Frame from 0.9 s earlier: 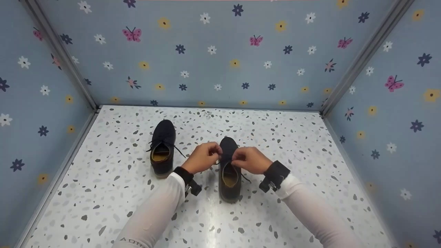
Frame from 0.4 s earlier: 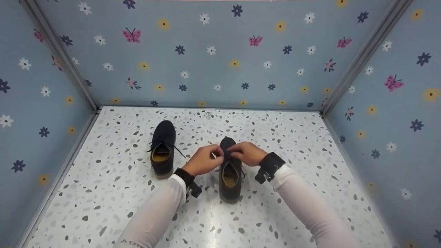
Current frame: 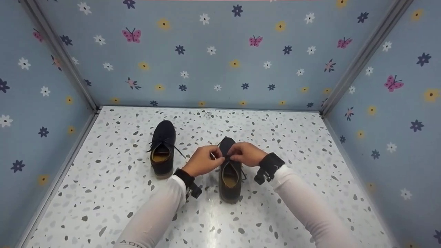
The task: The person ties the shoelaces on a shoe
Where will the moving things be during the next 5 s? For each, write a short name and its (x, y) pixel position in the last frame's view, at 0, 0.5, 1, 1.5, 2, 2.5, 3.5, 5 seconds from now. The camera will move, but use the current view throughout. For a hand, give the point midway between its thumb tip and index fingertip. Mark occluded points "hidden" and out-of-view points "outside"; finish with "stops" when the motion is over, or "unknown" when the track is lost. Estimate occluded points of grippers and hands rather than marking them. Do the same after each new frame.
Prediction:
right hand: (225, 154) (224, 156) (228, 154) (230, 154) (229, 153) (234, 146) (228, 156) (233, 150)

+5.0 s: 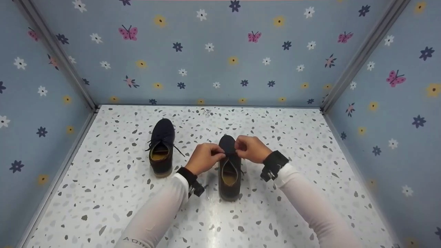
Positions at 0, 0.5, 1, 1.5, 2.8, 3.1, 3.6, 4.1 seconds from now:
left hand: (220, 151) (217, 151) (216, 150) (213, 150) (209, 148) (205, 145) (198, 148) (198, 151)
right hand: (232, 147) (232, 148) (235, 149) (235, 148) (243, 145) (244, 148) (244, 148) (248, 144)

